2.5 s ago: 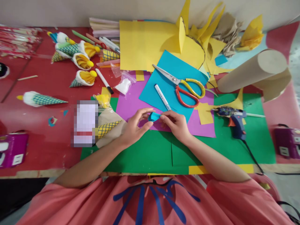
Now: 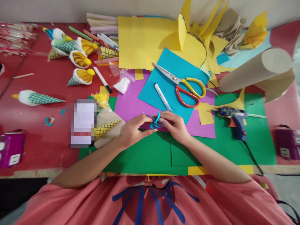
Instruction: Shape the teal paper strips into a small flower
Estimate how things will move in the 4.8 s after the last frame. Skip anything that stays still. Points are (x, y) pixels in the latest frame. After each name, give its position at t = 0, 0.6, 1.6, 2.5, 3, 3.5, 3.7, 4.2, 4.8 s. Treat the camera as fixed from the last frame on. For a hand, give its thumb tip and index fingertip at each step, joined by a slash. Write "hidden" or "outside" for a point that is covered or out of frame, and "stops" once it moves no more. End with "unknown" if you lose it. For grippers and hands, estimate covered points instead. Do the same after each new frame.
teal paper flower: (156, 121) (158, 119) (158, 117) (154, 125) (155, 127) stops
left hand: (156, 130)/(153, 123) (151, 125)/(148, 117) (150, 127)/(149, 116) (150, 124)/(150, 122) (152, 128)/(152, 126) (151, 128)/(151, 126) (152, 129)/(150, 127) (149, 130)/(150, 129) (148, 125)/(145, 131)
right hand: (159, 120)/(155, 122) (159, 121)/(158, 122) (160, 118)/(161, 120) (155, 128)/(156, 127) (156, 130)/(155, 130) (155, 132)/(155, 132) (156, 129)/(156, 129) (156, 131)/(155, 130) (156, 132)/(155, 132)

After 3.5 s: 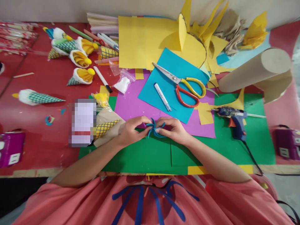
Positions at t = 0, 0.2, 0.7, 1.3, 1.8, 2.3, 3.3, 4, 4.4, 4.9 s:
teal paper flower: (155, 128) (155, 126) (155, 127) (155, 128) (155, 128) (157, 122) (156, 120) (156, 124) stops
left hand: (151, 127)/(151, 125) (152, 129)/(150, 126) (149, 129)/(150, 128) (149, 124)/(145, 130) (154, 128)/(151, 125) (153, 130)/(151, 123) (151, 126)/(152, 118) (151, 128)/(152, 121) (153, 132)/(153, 123) (151, 128)/(153, 119)
right hand: (155, 131)/(155, 132) (156, 129)/(156, 129) (156, 130)/(155, 130) (156, 131)/(155, 132) (154, 133)/(155, 133) (157, 125)/(157, 125) (159, 121)/(158, 122) (158, 126)/(158, 126) stops

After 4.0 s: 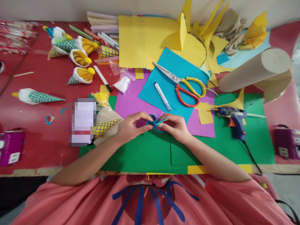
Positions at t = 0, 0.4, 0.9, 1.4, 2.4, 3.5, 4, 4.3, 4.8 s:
right hand: (158, 126)/(158, 126) (156, 128)/(156, 127) (157, 127)/(156, 126) (156, 126)/(156, 126) (157, 128)/(158, 126) (162, 128)/(163, 125) (161, 124)/(163, 125) (163, 119)/(164, 120) (160, 122)/(159, 116)

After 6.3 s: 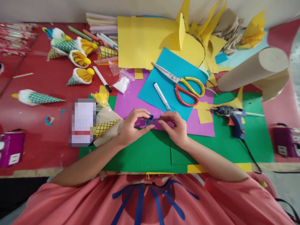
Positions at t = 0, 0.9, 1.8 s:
teal paper flower: (152, 121) (153, 124) (154, 112)
left hand: (152, 126)/(149, 117) (155, 129)/(150, 118) (114, 126)/(119, 120)
right hand: (158, 122)/(160, 116) (156, 123)/(151, 113) (161, 113)/(159, 112)

